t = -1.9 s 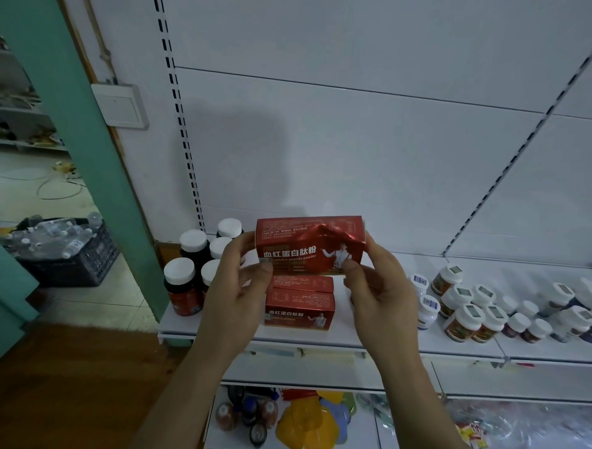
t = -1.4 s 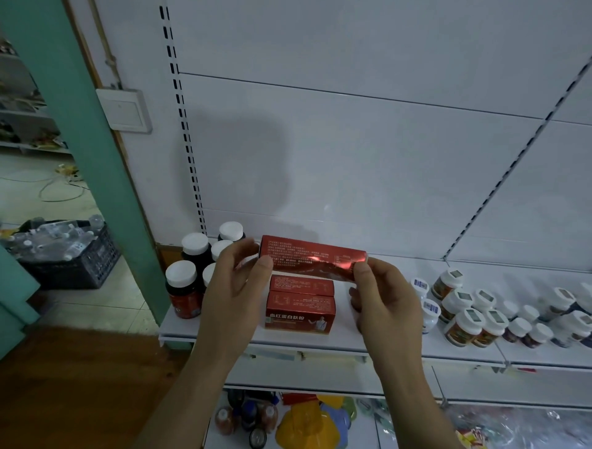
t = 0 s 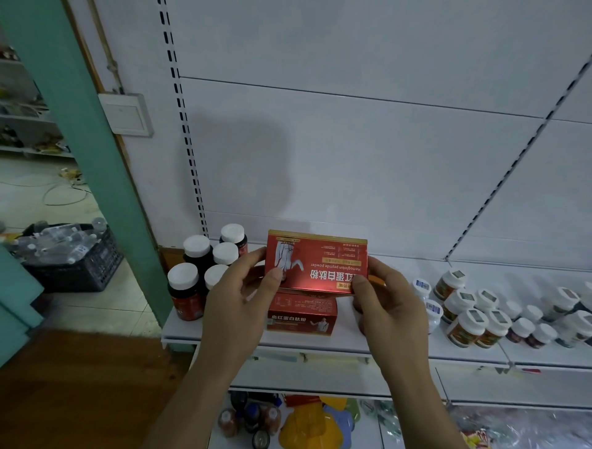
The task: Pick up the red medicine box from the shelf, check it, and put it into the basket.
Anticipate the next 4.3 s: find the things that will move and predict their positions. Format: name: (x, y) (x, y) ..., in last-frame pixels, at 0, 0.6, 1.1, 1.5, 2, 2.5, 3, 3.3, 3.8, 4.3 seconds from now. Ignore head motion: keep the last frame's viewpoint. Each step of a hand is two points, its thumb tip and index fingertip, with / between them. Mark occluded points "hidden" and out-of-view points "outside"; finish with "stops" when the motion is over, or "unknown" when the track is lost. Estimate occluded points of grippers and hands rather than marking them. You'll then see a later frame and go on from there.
red medicine box: (316, 263) (320, 256) (322, 265) (315, 262) (311, 259) (320, 259) (334, 278) (337, 277) (381, 276) (585, 391)
left hand: (278, 269)/(273, 247) (279, 264)/(270, 248) (274, 266)/(270, 250) (271, 268)/(264, 245) (280, 268)/(276, 254) (305, 275)/(275, 244) (302, 294)/(288, 251) (306, 288)/(291, 233) (346, 284)/(343, 246) (479, 352)/(472, 297)
right hand: (360, 274)/(364, 255) (359, 276)/(366, 247) (360, 281)/(366, 260) (358, 279)/(365, 275) (322, 289)/(371, 259) (351, 282)/(372, 254) (368, 249)/(370, 262) (351, 266)/(368, 263) (412, 301)/(429, 250) outside

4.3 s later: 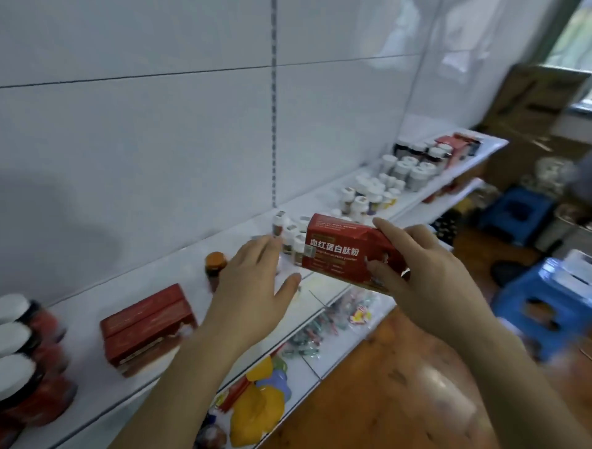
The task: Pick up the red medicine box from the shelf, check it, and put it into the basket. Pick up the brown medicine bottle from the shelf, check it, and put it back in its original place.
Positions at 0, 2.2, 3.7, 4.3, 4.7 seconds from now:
red medicine box: (352, 253) outside outside outside hidden
left hand: (297, 267)/(280, 229) outside outside outside outside
right hand: (372, 260)/(378, 216) outside outside outside outside

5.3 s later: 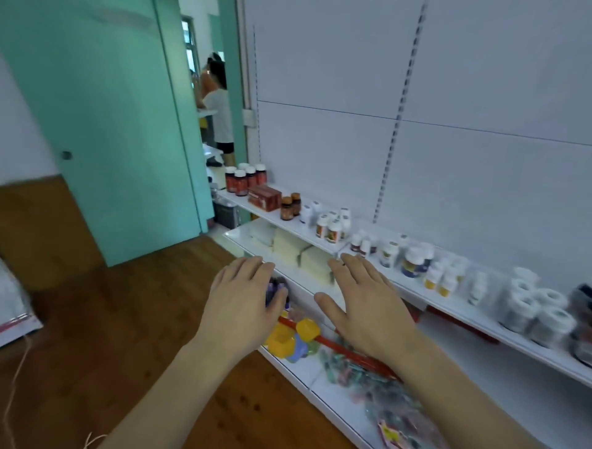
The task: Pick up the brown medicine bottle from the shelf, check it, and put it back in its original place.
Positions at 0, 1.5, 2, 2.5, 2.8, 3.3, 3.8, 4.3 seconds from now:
brown medicine bottle with orange cap: (287, 208) (274, 195) (268, 179) (258, 154) (258, 154) (262, 153) stops
left hand: (283, 288)/(273, 268) (267, 220)/(271, 216) (267, 195)/(273, 197) (253, 162)/(257, 161) (255, 162)/(258, 159) (255, 159)/(258, 152) stops
right hand: (319, 293)/(331, 266) (282, 206)/(286, 202) (279, 183)/(284, 182) (277, 167)/(279, 163) (273, 162)/(278, 165) (277, 164)/(281, 163) stops

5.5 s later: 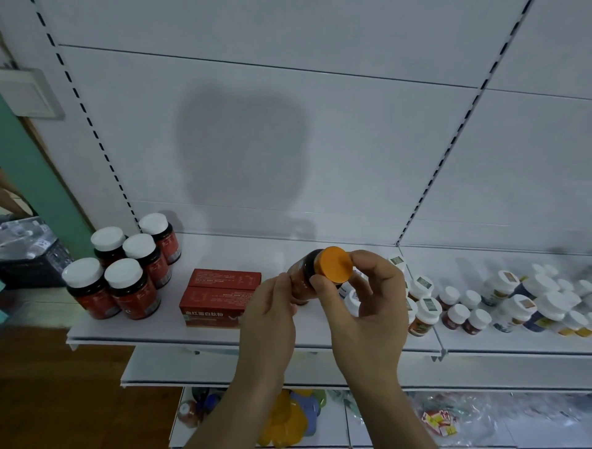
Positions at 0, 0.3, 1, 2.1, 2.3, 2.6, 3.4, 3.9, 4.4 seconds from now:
brown medicine bottle with orange cap: (317, 272) (319, 266) (319, 283) (301, 314) stops
brown medicine bottle with orange cap: (299, 295) (299, 295) (299, 295) (299, 295) (292, 283) (290, 283) (322, 283) (328, 285) (322, 282)
left hand: (281, 273)/(301, 278) (300, 275)/(292, 262) (315, 299)/(285, 265) (285, 362)/(283, 338) (283, 362)/(283, 337) (285, 359)/(283, 335) (300, 287)/(300, 276) (302, 293)/(296, 272) (298, 286)/(292, 272)
right hand: (319, 278)/(355, 250) (348, 274)/(348, 260) (352, 273)/(345, 268) (312, 286)/(313, 281) (303, 266)/(306, 265) (302, 263)/(306, 265) (367, 257)/(360, 260) (362, 277)/(362, 265) (359, 280)/(361, 265)

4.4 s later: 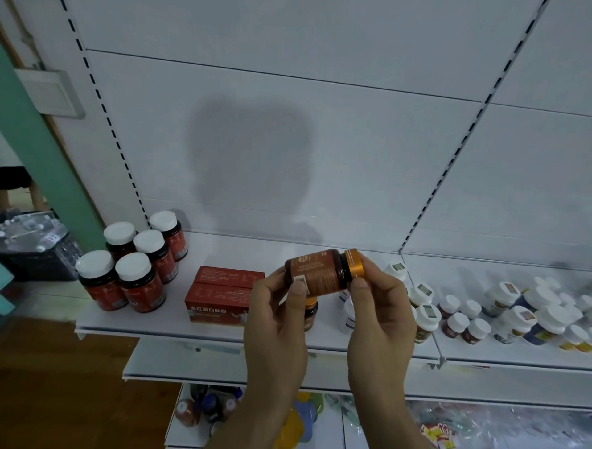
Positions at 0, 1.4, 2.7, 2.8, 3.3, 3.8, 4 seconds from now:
brown medicine bottle with orange cap: (323, 271) (306, 270) (326, 271) (319, 271) (316, 278) (311, 251) (306, 263)
left hand: (300, 283)/(295, 270) (282, 273)/(283, 264) (305, 278)/(297, 272) (314, 276)/(290, 262) (329, 288)/(291, 247) (302, 306)/(284, 275) (295, 333)/(287, 313)
right hand: (359, 281)/(361, 266) (341, 265)/(339, 263) (358, 271)/(355, 262) (356, 279)/(343, 269) (352, 294)/(338, 280) (324, 238)/(330, 239) (311, 253)/(319, 253)

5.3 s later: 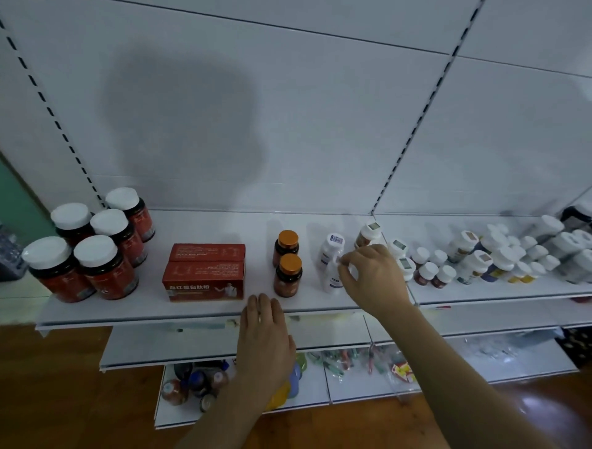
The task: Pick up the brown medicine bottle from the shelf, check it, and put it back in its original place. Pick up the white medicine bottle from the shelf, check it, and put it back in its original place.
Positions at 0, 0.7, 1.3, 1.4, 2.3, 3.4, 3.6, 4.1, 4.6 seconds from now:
white medicine bottle with blue label: (337, 273) (376, 266) (402, 262) (400, 260) (395, 257) (389, 256) (388, 256) (397, 256) (379, 255)
left hand: (290, 328)/(273, 292) (360, 284)/(351, 268) (366, 273)/(356, 259) (361, 274)/(351, 256) (365, 271)/(356, 255) (356, 266)/(350, 260) (338, 264)/(349, 259) (346, 265)/(355, 255) (397, 263)/(347, 236)
right hand: (347, 268)/(350, 267) (384, 246)/(384, 246) (416, 252)/(412, 251) (415, 257)/(407, 248) (408, 252)/(403, 244) (403, 250)/(398, 240) (389, 259)/(412, 228) (393, 260)/(418, 235) (386, 276)/(375, 252)

